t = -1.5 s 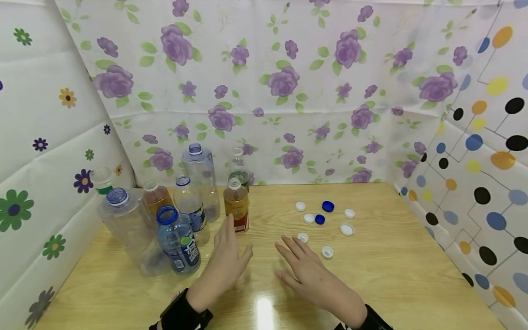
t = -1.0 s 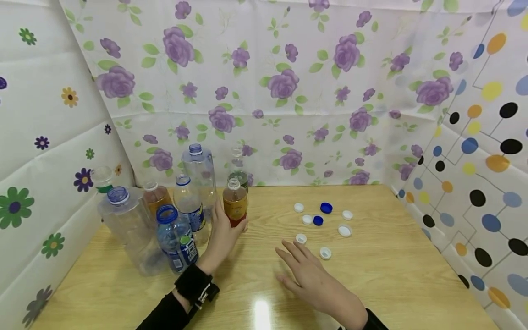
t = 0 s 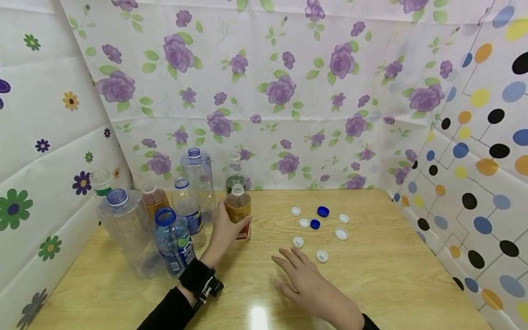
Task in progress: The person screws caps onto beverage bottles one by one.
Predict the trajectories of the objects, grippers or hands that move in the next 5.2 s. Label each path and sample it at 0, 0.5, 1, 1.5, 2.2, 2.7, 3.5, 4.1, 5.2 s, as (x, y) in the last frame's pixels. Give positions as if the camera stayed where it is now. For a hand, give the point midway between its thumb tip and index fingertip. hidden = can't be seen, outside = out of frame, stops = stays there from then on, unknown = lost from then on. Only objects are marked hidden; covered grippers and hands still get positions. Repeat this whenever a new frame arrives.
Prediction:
tea bottle with yellow and red label: (239, 212) (258, 239) (268, 274) stops
left hand: (238, 205) (260, 230) (271, 258) (270, 261) (270, 264) (270, 263) (270, 264) (270, 261) (272, 257)
right hand: (270, 266) (276, 267) (281, 267) (281, 266) (307, 237) (313, 248) (314, 253) (313, 253) (312, 247)

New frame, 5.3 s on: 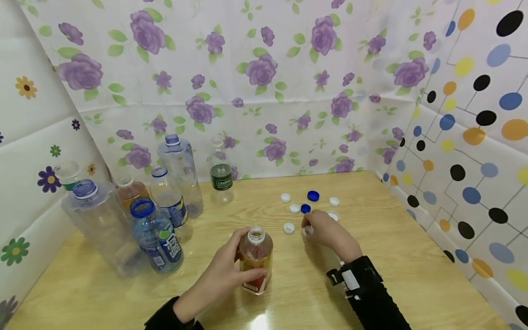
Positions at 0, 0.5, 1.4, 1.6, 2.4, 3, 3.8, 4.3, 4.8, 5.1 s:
white bottle cap: (308, 230) (298, 207) (276, 207) (273, 208) (266, 214) (263, 221) (250, 224) (252, 226) (254, 230) (254, 231)
right hand: (300, 229) (290, 205) (271, 207) (270, 208) (259, 214) (256, 220) (246, 227) (250, 227) (253, 232) (256, 235)

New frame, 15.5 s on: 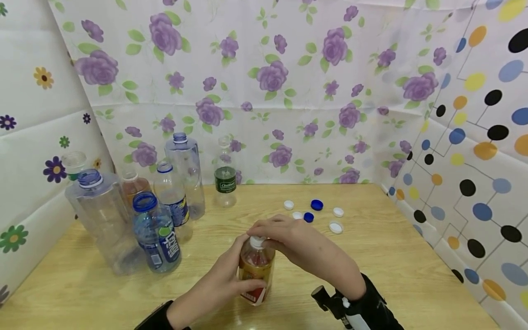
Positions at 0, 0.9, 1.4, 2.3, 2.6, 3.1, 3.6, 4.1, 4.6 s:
tea bottle with yellow and red label: (257, 270) (256, 269) (254, 244) (260, 183) stops
white bottle cap: (257, 240) (259, 237) (255, 214) (260, 156) stops
left hand: (260, 252) (262, 252) (255, 229) (258, 174) (260, 176) (268, 193) (193, 234) (141, 233) (151, 228)
right hand: (254, 240) (293, 217) stops

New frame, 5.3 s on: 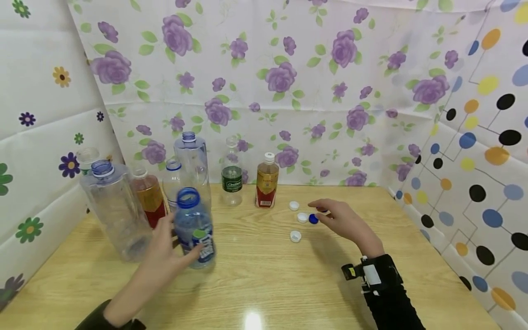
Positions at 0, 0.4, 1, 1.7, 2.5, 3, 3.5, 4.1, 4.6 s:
blue wide-mouth drink bottle: (195, 229) (260, 248) (265, 254) stops
large blue bottle cap: (322, 206) (322, 206) (322, 206) (322, 206) (321, 208) (317, 197) (294, 191) (271, 197) (261, 205)
left hand: (193, 226) (256, 239) (265, 239) (275, 227) (273, 228) (274, 228) (272, 226) stops
right hand: (308, 209) (306, 211) (303, 215) (312, 203) (311, 206) (309, 199) (287, 192) (266, 197) (260, 205)

